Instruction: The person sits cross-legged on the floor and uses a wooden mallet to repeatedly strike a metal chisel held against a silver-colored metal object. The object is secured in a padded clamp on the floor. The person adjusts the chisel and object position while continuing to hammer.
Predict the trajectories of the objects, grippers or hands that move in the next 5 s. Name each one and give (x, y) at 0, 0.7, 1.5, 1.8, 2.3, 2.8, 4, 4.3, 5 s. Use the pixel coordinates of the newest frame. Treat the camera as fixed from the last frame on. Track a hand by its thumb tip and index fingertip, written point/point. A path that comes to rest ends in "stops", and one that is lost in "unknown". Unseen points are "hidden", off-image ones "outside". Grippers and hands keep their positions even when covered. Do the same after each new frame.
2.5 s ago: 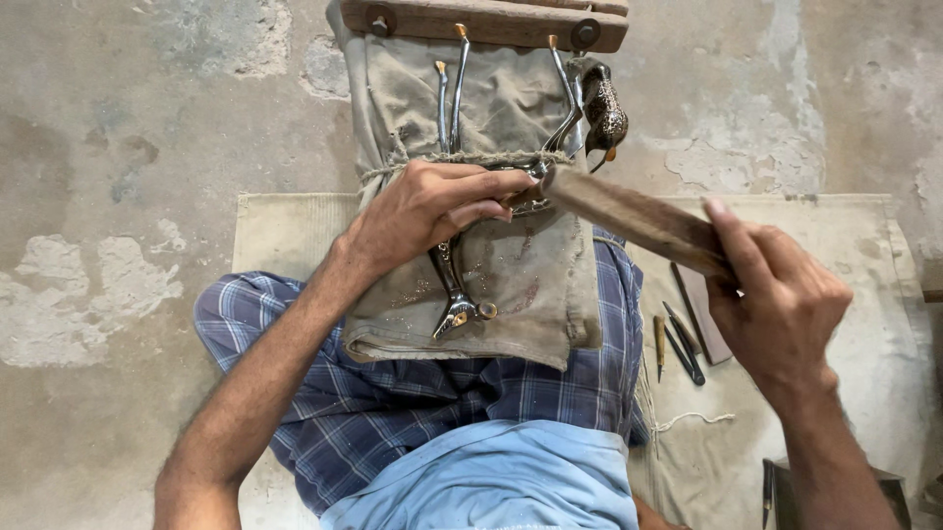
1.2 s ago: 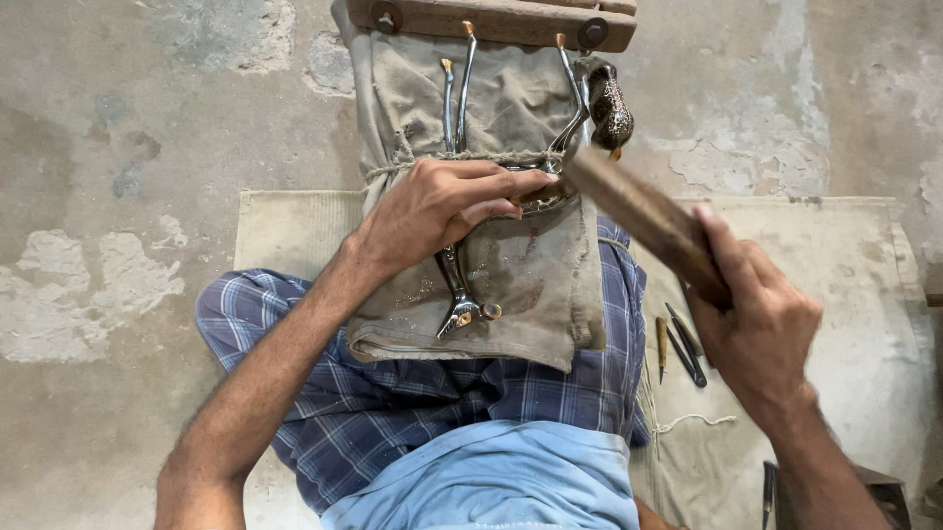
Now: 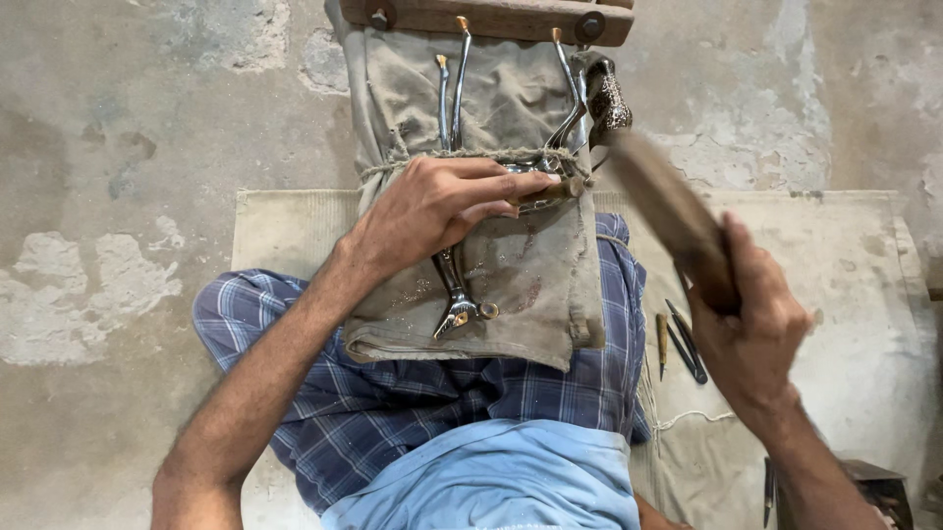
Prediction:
wooden mallet stick: (685, 228) (669, 250) (698, 215) (747, 231) (685, 263) (669, 224) (692, 181) (697, 170) (720, 179)
metal chisel: (545, 193) (539, 191) (534, 189) (548, 193) (562, 202) (517, 174) (519, 166) (523, 163) (529, 163)
left hand: (514, 213)/(551, 183) (513, 213)/(546, 183) (506, 210)/(532, 180) (517, 214)/(551, 185) (519, 220)/(560, 197) (504, 204)/(516, 155) (507, 201)/(517, 148) stops
right hand: (689, 273)/(729, 223) (696, 301)/(713, 236) (704, 266)/(746, 199) (708, 267)/(756, 225) (685, 290)/(712, 257) (706, 278)/(710, 211) (762, 228)/(767, 148) (764, 224)/(757, 147) (760, 236)/(771, 150)

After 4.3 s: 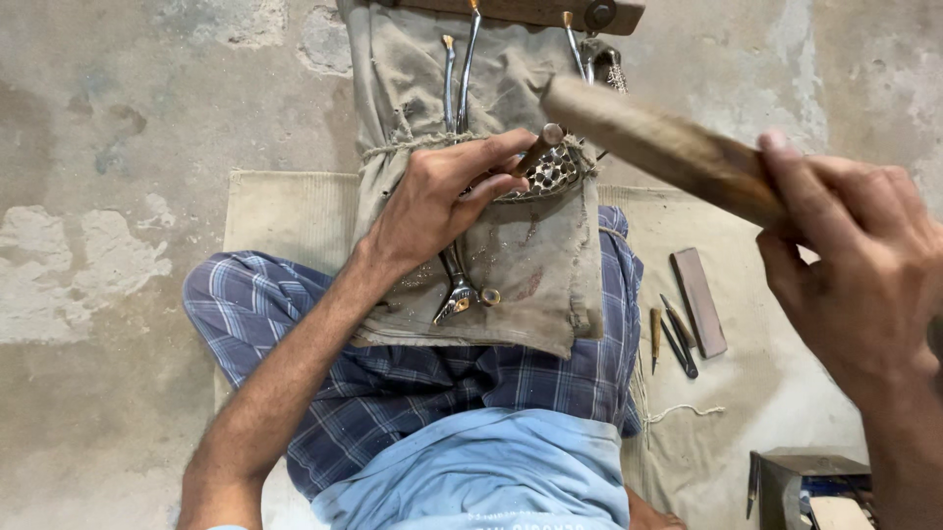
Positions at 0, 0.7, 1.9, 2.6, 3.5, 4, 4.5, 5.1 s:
wooden mallet stick: (707, 166) (729, 175) (715, 189) (733, 125) (721, 133) (723, 142) (729, 148) (730, 162)
metal chisel: (535, 153) (541, 154) (528, 153) (520, 144) (522, 135) (524, 142) (524, 143) (545, 144)
left hand: (517, 187)/(531, 136) (519, 188)/(537, 140) (517, 183)/(529, 128) (521, 179)/(521, 122) (521, 177)/(520, 121) (521, 176)/(524, 124) (519, 179)/(524, 126) (529, 183)/(543, 130)
right hand: (769, 221)/(770, 145) (764, 233)/(784, 148) (767, 250)/(759, 164) (793, 194)/(805, 95) (798, 186)/(791, 72) (800, 198)/(775, 97) (809, 204)/(778, 117) (785, 214)/(789, 127)

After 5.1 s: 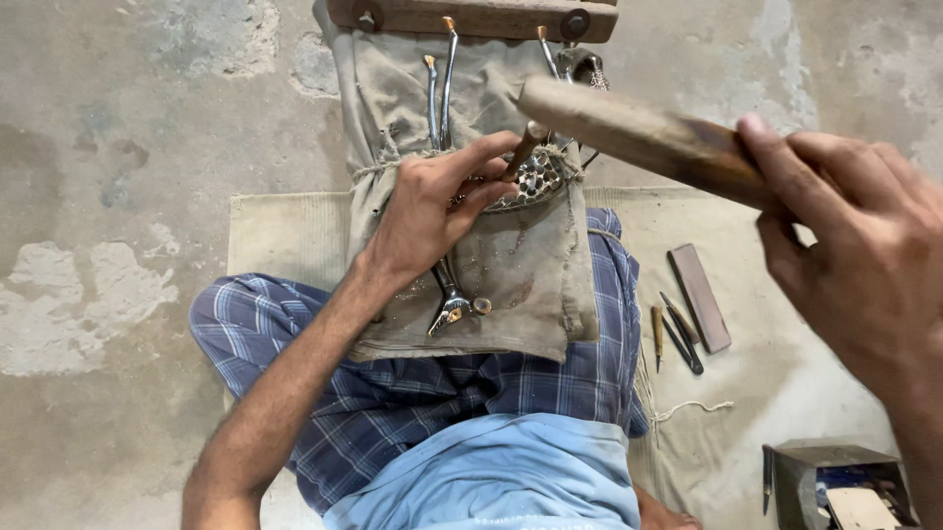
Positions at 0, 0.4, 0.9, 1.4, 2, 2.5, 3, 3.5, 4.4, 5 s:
wooden mallet stick: (700, 158) (706, 208) (728, 282) (706, 292) (625, 257) (674, 244) (656, 250) (662, 273) (723, 281) (692, 272)
metal chisel: (522, 153) (542, 166) (556, 214) (563, 231) (565, 231) (559, 206) (556, 216) (557, 217) (565, 220) (568, 217)
left hand: (509, 191)/(518, 140) (512, 201)/(541, 154) (513, 220)/(554, 203) (513, 219)/(568, 213) (519, 220)/(574, 210) (525, 224)/(567, 193) (513, 224)/(559, 201) (510, 216)/(556, 206) (514, 216)/(563, 206) (519, 222)/(566, 203)
right hand: (761, 205)/(750, 120) (743, 256)/(742, 195) (617, 310)/(632, 304) (626, 280)/(640, 284) (617, 276)/(626, 278) (632, 280)/(669, 265) (655, 288)/(687, 247) (662, 285)/(690, 268) (664, 290)/(692, 271) (668, 294)/(690, 276)

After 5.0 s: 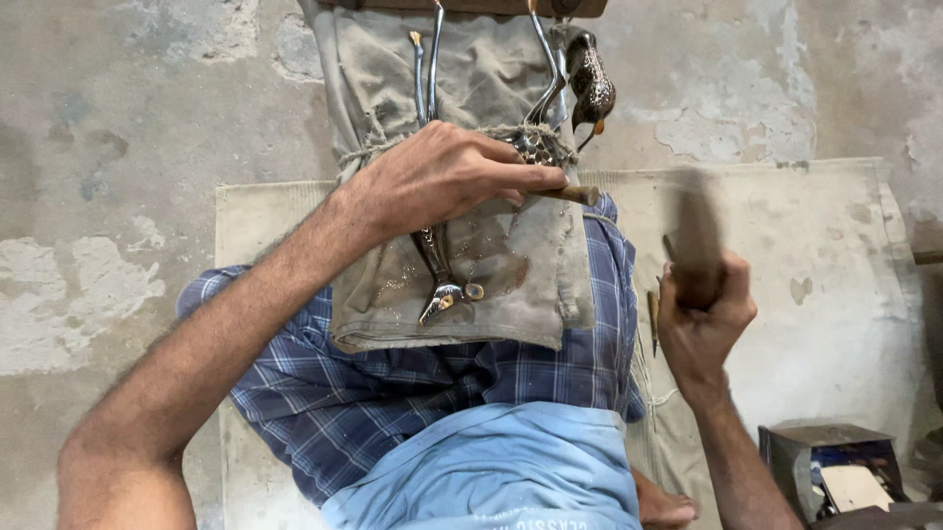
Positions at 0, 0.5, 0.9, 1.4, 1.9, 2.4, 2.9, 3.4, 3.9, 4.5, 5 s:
wooden mallet stick: (695, 247) (725, 265) (656, 238) (676, 239) (665, 218) (677, 133) (689, 79) (688, 74) (714, 87) stops
metal chisel: (564, 193) (566, 197) (558, 187) (536, 159) (464, 111) (456, 136) (458, 136) (458, 134) (461, 134) stops
left hand: (514, 200)/(562, 178) (512, 196)/(564, 182) (511, 197)/(561, 171) (510, 169)/(538, 146) (477, 150)/(461, 88) (475, 163)/(456, 106) (478, 163)/(456, 112) (480, 161)/(455, 108) (478, 162)/(461, 111) (477, 166)/(463, 116) (476, 164)/(466, 109)
right hand: (670, 272)/(693, 252) (663, 273)/(691, 258) (670, 286)/(687, 245) (678, 286)/(696, 255) (621, 273)/(639, 242) (699, 172)/(680, 107) (740, 130)/(693, 41) (718, 113)/(676, 40) (721, 110)/(670, 49) (719, 120)/(686, 38) (727, 120)/(684, 47)

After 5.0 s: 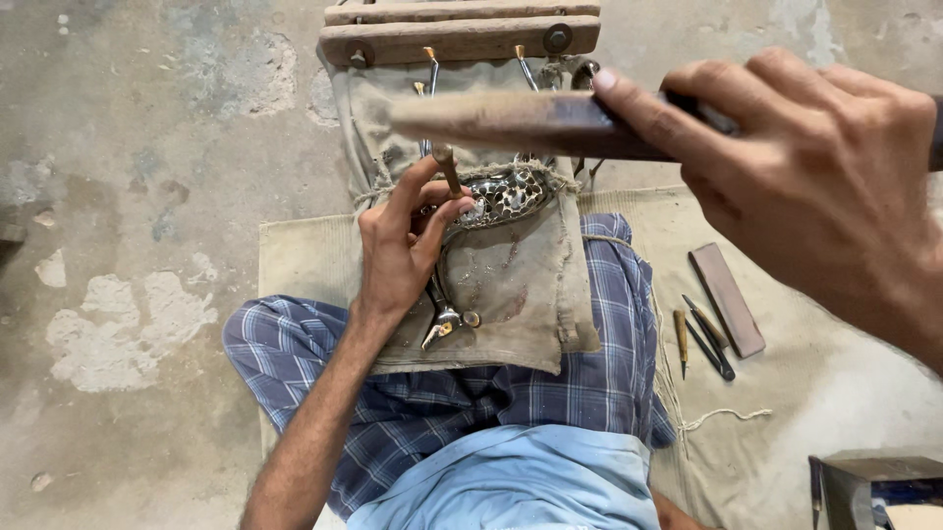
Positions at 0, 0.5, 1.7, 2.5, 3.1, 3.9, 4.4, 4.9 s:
wooden mallet stick: (648, 127) (619, 116) (628, 108) (734, 98) (655, 218) (659, 203) (675, 208) (686, 201)
metal chisel: (449, 174) (454, 173) (444, 169) (456, 150) (491, 188) stops
left hand: (462, 200)/(445, 153) (461, 201)/(449, 154) (464, 201)/(440, 157) (455, 184)/(450, 131) (468, 221)/(491, 173) (468, 220)/(492, 168) (468, 220)/(495, 177) (467, 221)/(498, 180)
right hand: (680, 152)/(611, 92) (674, 166)/(621, 92) (674, 134)/(591, 44) (651, 211)/(665, 124) (673, 261)/(668, 191) (693, 237)/(675, 170) (691, 249)/(702, 172) (690, 264)/(717, 192)

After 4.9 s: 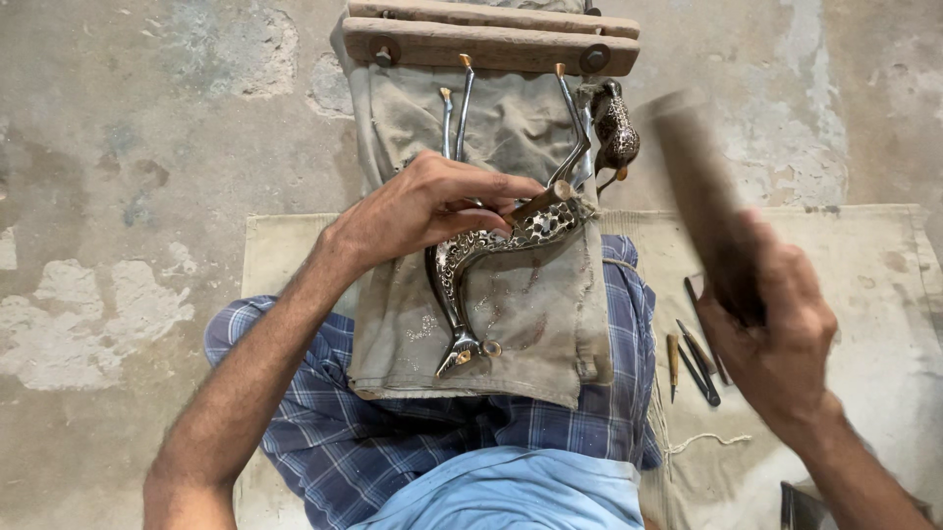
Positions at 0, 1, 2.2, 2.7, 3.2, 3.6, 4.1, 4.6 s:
wooden mallet stick: (719, 228) (681, 250) (720, 262) (675, 263) (694, 270) (681, 270) (701, 250) (705, 252)
metal chisel: (539, 203) (542, 208) (559, 222) (553, 212) (555, 224) (565, 226) (546, 209) (542, 213)
left hand: (503, 231)/(543, 193) (504, 232)/(547, 196) (520, 242)/(565, 219) (521, 231)/(559, 201) (520, 241)/(562, 219) (518, 236)/(563, 215) (514, 233)/(551, 193) (515, 233)/(551, 198)
right hand: (714, 289)/(755, 224) (710, 296)/(726, 245) (720, 291)/(765, 250) (685, 325)/(701, 241) (711, 304)/(745, 259) (706, 315)/(727, 256) (721, 304)/(733, 233) (743, 297)/(754, 235)

